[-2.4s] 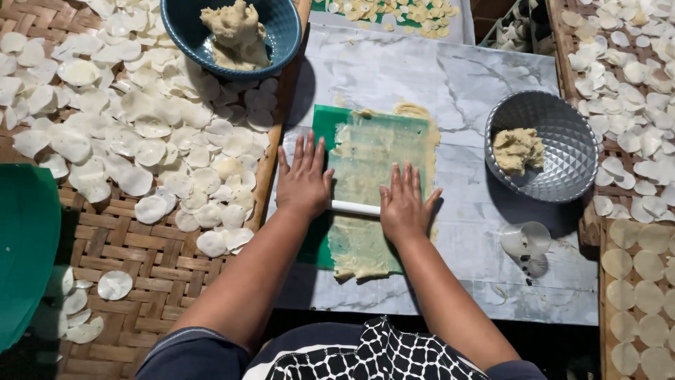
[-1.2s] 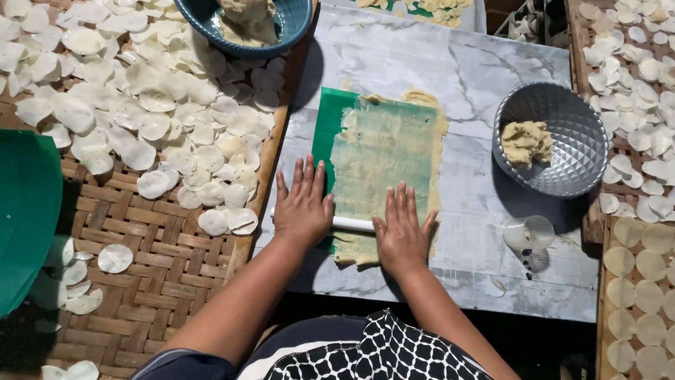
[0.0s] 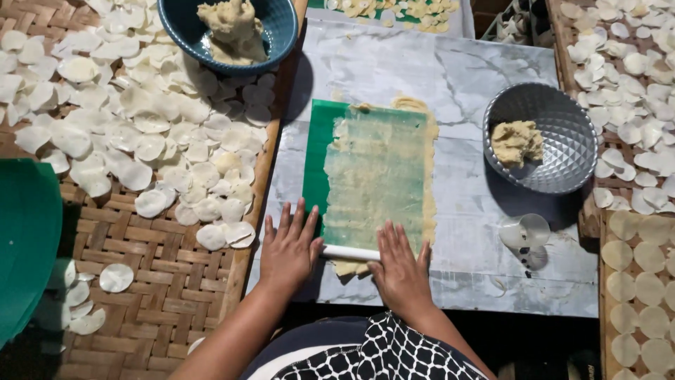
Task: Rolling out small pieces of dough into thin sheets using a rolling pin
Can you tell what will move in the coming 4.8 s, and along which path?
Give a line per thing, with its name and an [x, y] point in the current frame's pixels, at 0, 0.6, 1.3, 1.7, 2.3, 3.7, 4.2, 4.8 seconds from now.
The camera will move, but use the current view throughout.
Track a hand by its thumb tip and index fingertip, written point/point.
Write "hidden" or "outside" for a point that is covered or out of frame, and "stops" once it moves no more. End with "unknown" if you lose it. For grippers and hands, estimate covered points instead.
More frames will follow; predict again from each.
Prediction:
white rolling pin: [348, 252] [350, 236] [342, 257] [344, 247] [348, 244] [339, 234] [334, 231] [332, 231]
left hand: [322, 239]/[316, 207] [324, 207]/[307, 182] [300, 256]/[306, 243] [305, 255]/[313, 242] [318, 250]/[321, 234] [312, 243]/[315, 227] stops
right hand: [369, 260]/[380, 230] [347, 285]/[344, 268] [386, 272]/[380, 250] [391, 253]/[385, 229] [524, 127]/[521, 117] [526, 170]/[535, 162] [521, 162]/[533, 159] [520, 167]/[525, 175]

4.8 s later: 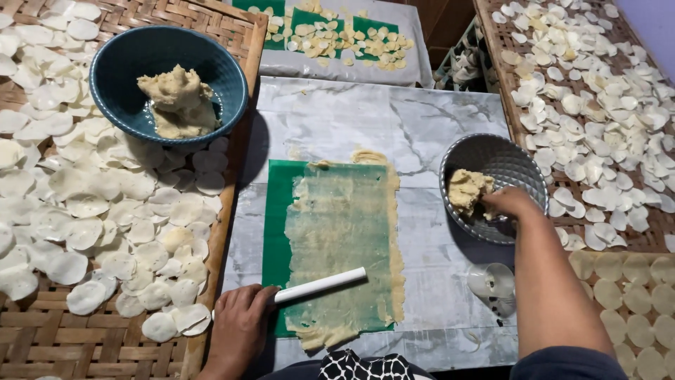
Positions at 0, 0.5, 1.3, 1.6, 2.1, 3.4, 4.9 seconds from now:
white rolling pin: [296, 291] [298, 293] [292, 277] [258, 252] [241, 240] [269, 231] [325, 264]
green plastic sheet with thin dough: [328, 243] [328, 243] [328, 243] [328, 243] [328, 243] [337, 244] [368, 256]
small piece of dough: hidden hidden [543, 185] [435, 207] [274, 279] [323, 284] [323, 284]
left hand: [272, 308]/[273, 287] [271, 308]/[274, 288] [263, 305]/[264, 281] [242, 285]/[240, 272] [240, 280]/[237, 263] [275, 263]/[267, 248] [311, 276]/[314, 250]
right hand: [486, 200]/[491, 207] [493, 202]/[500, 202] [544, 173]/[548, 155] [444, 209]/[434, 189] [280, 279]/[291, 265] [408, 245]/[409, 234] [357, 261]/[360, 237]

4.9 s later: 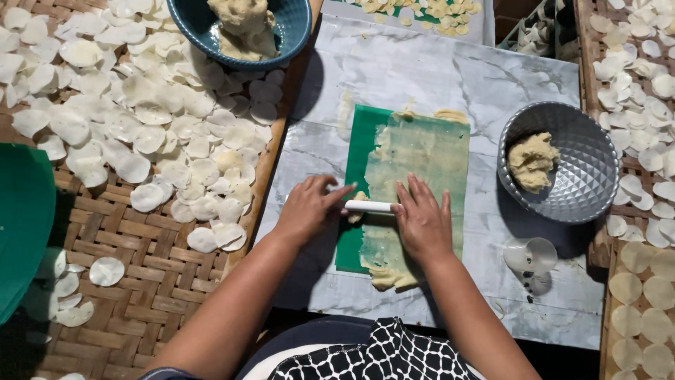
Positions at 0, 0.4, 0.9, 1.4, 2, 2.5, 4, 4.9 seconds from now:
white rolling pin: [361, 205] [366, 203] [370, 206] [375, 200] [376, 208] [372, 214] [368, 217] [369, 226]
left hand: [347, 214]/[352, 190] [351, 187]/[339, 160] [343, 206]/[350, 195] [344, 195]/[347, 189] [347, 202]/[352, 192] [340, 209]/[348, 205] [344, 189]/[330, 158] [340, 224]/[350, 213]
right hand: [393, 206]/[398, 185] [394, 204]/[409, 178] [405, 225]/[400, 205] [406, 215]/[397, 196] [401, 221]/[405, 206] [395, 228]/[391, 212] [399, 201]/[414, 176] [393, 240]/[399, 225]

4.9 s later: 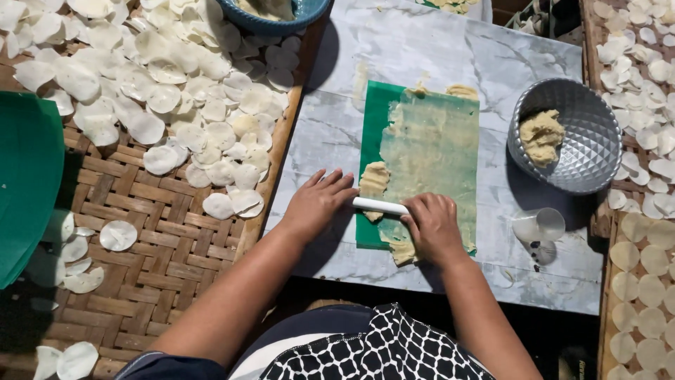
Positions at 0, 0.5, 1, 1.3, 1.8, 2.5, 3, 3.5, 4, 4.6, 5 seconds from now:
white rolling pin: [374, 205] [371, 216] [372, 204] [371, 198] [367, 203] [366, 187] [370, 204] [369, 206] [370, 200] [369, 212] [366, 204]
left hand: [347, 202]/[356, 191] [353, 205]/[352, 180] [341, 195]/[345, 188] [349, 191]/[343, 163] [346, 193]/[342, 162] [347, 159]/[336, 129] [348, 202]/[352, 193] [346, 204]/[352, 191] [345, 199]/[351, 186] [348, 197]/[343, 167] [347, 183]/[340, 151]
right hand: [397, 219]/[403, 204] [396, 223]/[399, 198] [394, 226]/[404, 200] [395, 204]/[408, 178] [386, 207]/[404, 178] [386, 169]/[402, 143] [396, 217]/[390, 200] [397, 220]/[392, 201] [397, 217]/[393, 195] [388, 221]/[403, 192] [387, 202]/[406, 175]

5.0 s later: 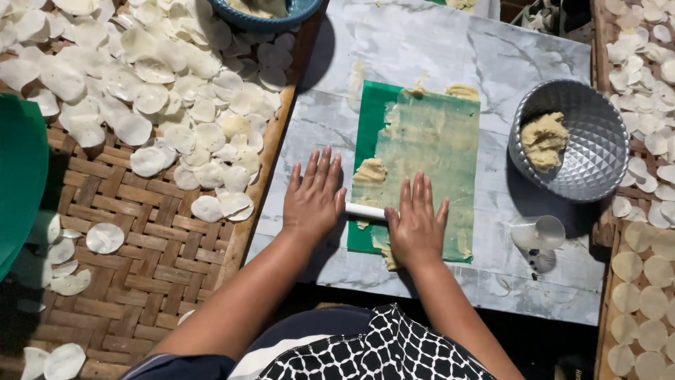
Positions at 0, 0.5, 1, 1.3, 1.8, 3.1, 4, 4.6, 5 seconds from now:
white rolling pin: [365, 211] [366, 222] [366, 227] [364, 234] [365, 234] [368, 201] [365, 234] [364, 240] [364, 244]
left hand: [345, 190]/[338, 157] [344, 208]/[340, 177] [349, 214]/[343, 184] [345, 230]/[343, 199] [345, 233]/[344, 205] [354, 185]/[345, 154] [337, 225]/[329, 193] [335, 244]/[330, 210] [326, 250]/[333, 218]
right hand: [386, 209]/[406, 181] [387, 226]/[407, 197] [386, 221]/[408, 196] [375, 237]/[401, 208] [379, 240]/[402, 209] [388, 198]/[411, 175] [393, 241]/[408, 212] [392, 255]/[409, 225] [395, 258]/[407, 229]

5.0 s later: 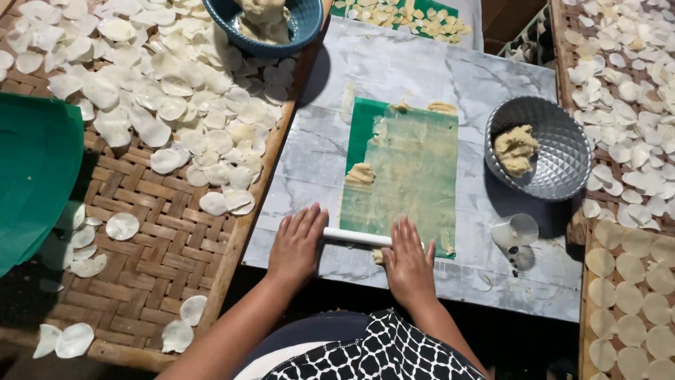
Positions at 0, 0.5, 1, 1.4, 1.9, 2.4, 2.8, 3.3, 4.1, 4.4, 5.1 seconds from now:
white rolling pin: [354, 236] [353, 206] [354, 190] [353, 204] [351, 181] [356, 176] [354, 179] [351, 184] [353, 181] [358, 157] [359, 146]
left hand: [319, 242]/[326, 211] [325, 208]/[320, 181] [333, 157]/[324, 134] [331, 188]/[325, 161] [338, 153]/[334, 127] [340, 152]/[336, 125] [333, 157]/[331, 134] [331, 172]/[328, 147] [338, 164]/[331, 137] [341, 133]/[336, 112] [343, 117]/[335, 97]
right hand: [384, 250]/[394, 223] [387, 228]/[389, 204] [376, 172]/[394, 152] [379, 216]/[380, 200] [364, 180]/[380, 157] [381, 191]/[379, 170] [367, 191]/[385, 165] [361, 212]/[384, 181] [376, 194]/[378, 183] [374, 167]/[390, 141] [372, 144]/[391, 124]

